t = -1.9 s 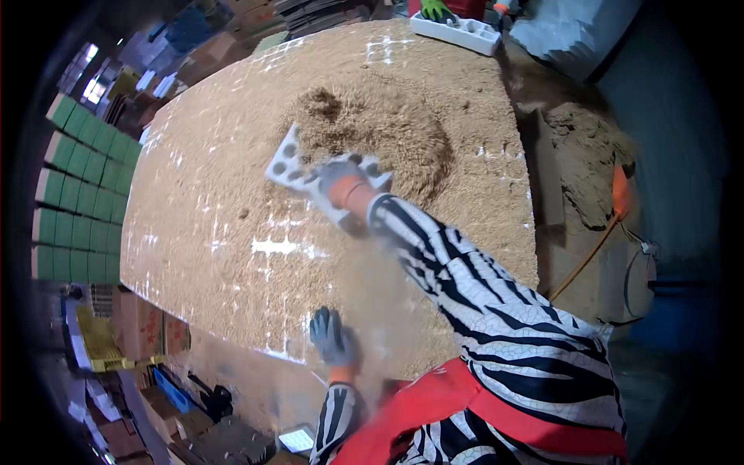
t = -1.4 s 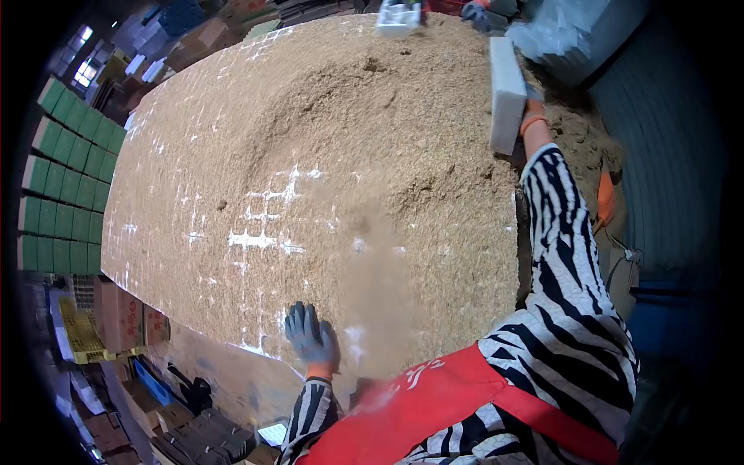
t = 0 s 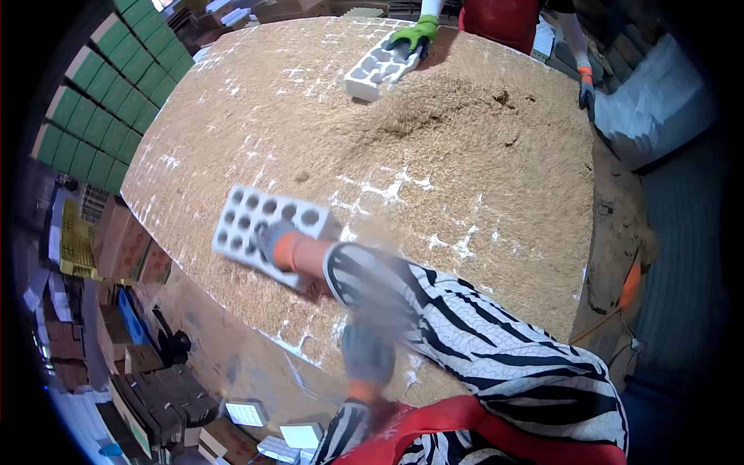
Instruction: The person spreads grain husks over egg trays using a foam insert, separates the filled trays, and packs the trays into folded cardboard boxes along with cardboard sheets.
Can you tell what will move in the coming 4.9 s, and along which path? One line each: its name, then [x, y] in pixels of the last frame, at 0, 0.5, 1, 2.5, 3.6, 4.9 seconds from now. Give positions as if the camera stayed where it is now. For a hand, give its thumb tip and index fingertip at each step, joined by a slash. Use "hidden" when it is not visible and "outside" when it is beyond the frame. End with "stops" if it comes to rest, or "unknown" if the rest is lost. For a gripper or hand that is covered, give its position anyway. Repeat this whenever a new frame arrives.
white foam insert with holes: [272, 234] [434, 110] [592, 174] [587, 178] [592, 322] hidden
loose grain husks: [436, 122] [524, 123] [607, 200] hidden hidden hidden
left hand: [385, 348]/[378, 327] [389, 344]/[384, 322] [392, 347]/[386, 325] [393, 345]/[387, 325] [389, 348]/[379, 330] [297, 417]/[300, 410]
right hand: [301, 229]/[288, 220] [436, 110]/[440, 109] [593, 164]/[598, 155] [589, 174]/[590, 171] [589, 339]/[596, 324] [421, 420]/[420, 409]

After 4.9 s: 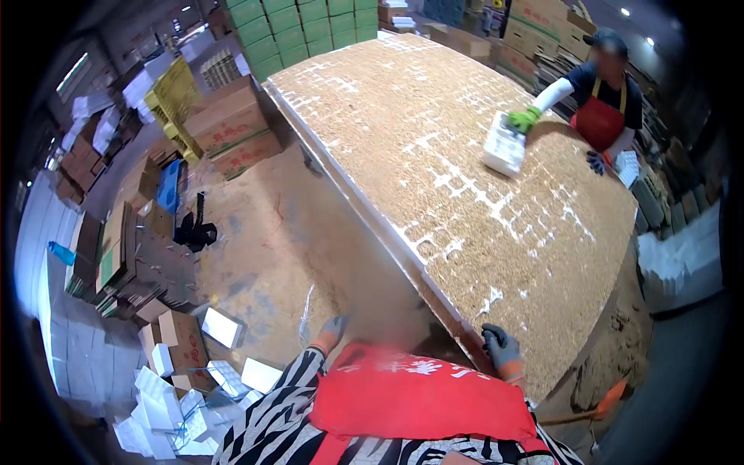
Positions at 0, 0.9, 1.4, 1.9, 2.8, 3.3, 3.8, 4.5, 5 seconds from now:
pair of husk-filled foam trays: [312, 102] [312, 102] [312, 102] [305, 100] [300, 92] [310, 86] [379, 133] [350, 76] [350, 76]
left hand: [345, 318]/[346, 317] [233, 236]/[236, 242] [238, 130]/[240, 134] [272, 75]/[275, 79] [274, 75]/[279, 78] [279, 71]/[286, 73] [337, 102]/[346, 111] [315, 61]/[317, 67] [313, 63]/[321, 59]
right hand: [489, 335]/[487, 328] [288, 187]/[290, 183] [276, 126]/[277, 130] [288, 102]/[298, 107] [286, 90]/[291, 96] [299, 95]/[305, 97] [386, 185]/[387, 194] [336, 81]/[346, 83] [346, 72]/[350, 76]

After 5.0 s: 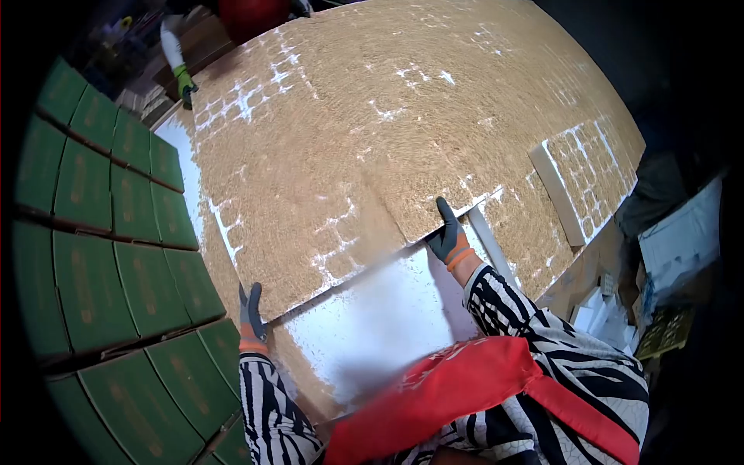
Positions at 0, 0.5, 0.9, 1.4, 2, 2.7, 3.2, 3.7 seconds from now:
pair of husk-filled foam trays: [331, 227] [389, 216] [582, 194] [606, 165] [599, 164] stops
husk-filled foam tray: [525, 238] [525, 238] [525, 238] [525, 238] [530, 242] [552, 228] [472, 136] [492, 130]
left hand: [269, 306]/[250, 282] [275, 346]/[272, 328] [531, 260]/[512, 240] [603, 203]/[578, 193] [511, 242]/[477, 239] [520, 229]/[503, 211] [452, 127]/[436, 126] [460, 134]/[465, 135]
right hand: [441, 199]/[426, 197] [493, 212]/[479, 211] [638, 206]/[627, 197] [646, 171]/[632, 167] [567, 264]/[560, 263] [583, 275]/[578, 254] [539, 221]/[527, 209] [527, 184]/[506, 176]

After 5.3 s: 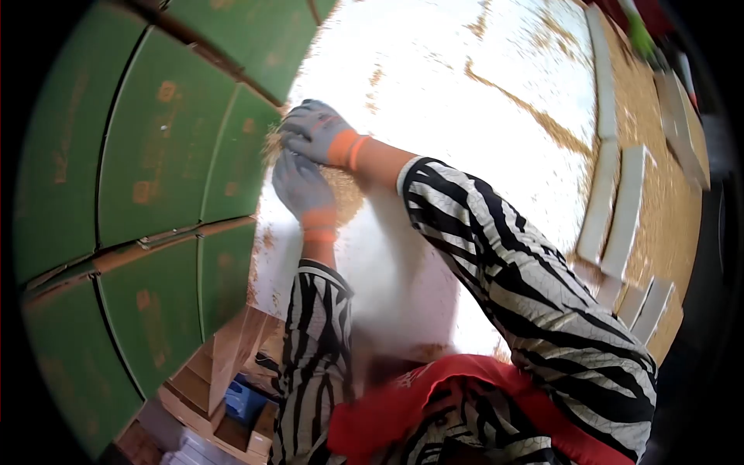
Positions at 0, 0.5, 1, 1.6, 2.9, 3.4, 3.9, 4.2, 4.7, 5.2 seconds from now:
husk-filled foam tray: hidden hidden hidden hidden [656, 357] [662, 351] [662, 349] [671, 355] [658, 346] [662, 347]
husk-filled foam tray: hidden hidden hidden hidden [662, 362] [669, 355] [669, 348] [675, 354] [658, 339] [671, 343]
loose grain husks: [325, 186] [520, 327] [568, 340] stops
left hand: [308, 166]/[292, 151] [389, 330]/[370, 302] [529, 306]/[529, 284] [534, 410]/[538, 401] [640, 377]/[636, 379] [662, 367]/[662, 366] [655, 366]/[652, 363] [658, 375]/[656, 370] [640, 368]/[634, 360] [656, 379]/[653, 377]
right hand: [291, 142]/[288, 132] [564, 316]/[572, 304] [482, 375]/[494, 355] [516, 431]/[519, 426] [629, 393]/[630, 389] [665, 348]/[662, 341] [665, 352]/[664, 344] [670, 362]/[671, 353] [659, 353]/[662, 341] [671, 352]/[671, 341]

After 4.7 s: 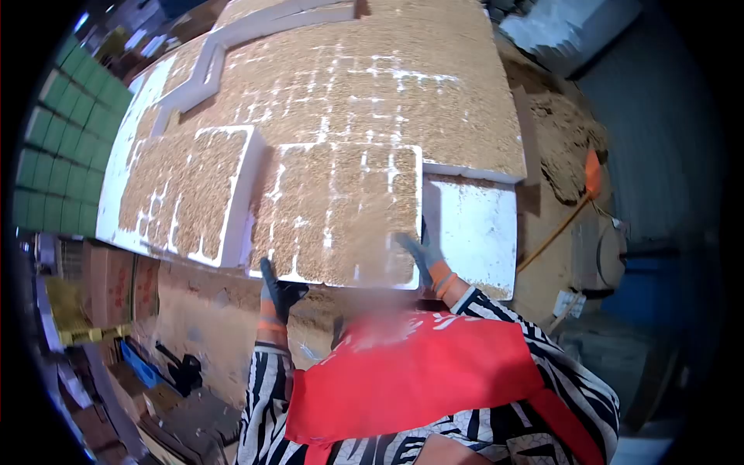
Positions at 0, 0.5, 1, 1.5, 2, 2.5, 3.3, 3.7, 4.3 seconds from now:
husk-filled foam tray: [293, 213] [322, 212] stops
husk-filled foam tray: [374, 215] [410, 202] [300, 187] [282, 197] stops
pair of husk-filled foam trays: [453, 130] [453, 130] [453, 130] [453, 130] [467, 116] [442, 93] [312, 87] [312, 87] hidden
left hand: [262, 263]/[292, 265] [275, 275]/[259, 269] [325, 317]/[335, 312] [433, 183]/[433, 183] [438, 139]/[454, 147] [404, 120]/[418, 126] [383, 283]/[385, 275] [330, 383]/[322, 381] [303, 441]/[305, 437]
right hand: [397, 243]/[407, 218] [450, 225]/[445, 204] [329, 198]/[348, 175] [527, 145]/[528, 140] [523, 140]/[516, 141] [507, 121]/[500, 114] [429, 152]/[426, 165] [328, 350]/[316, 338] [240, 345]/[242, 343]

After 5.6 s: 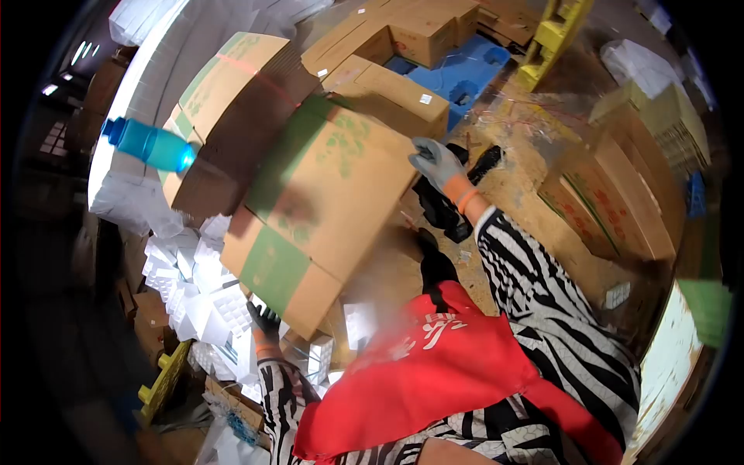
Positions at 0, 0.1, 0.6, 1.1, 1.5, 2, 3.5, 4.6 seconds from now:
stack of flattened green-striped cardboard boxes: [320, 215] [318, 208] [331, 189] [341, 216] [341, 237] [338, 246] [641, 369] [648, 388]
left hand: [246, 304]/[262, 303] [251, 296]/[261, 293] [253, 263]/[268, 264] [278, 276]/[277, 271] [274, 289]/[273, 282] [264, 284]/[270, 278] [630, 341]/[630, 334] [689, 322]/[684, 316]
right hand: [411, 161]/[415, 145] [381, 129]/[389, 113] [379, 121]/[380, 113] unknown

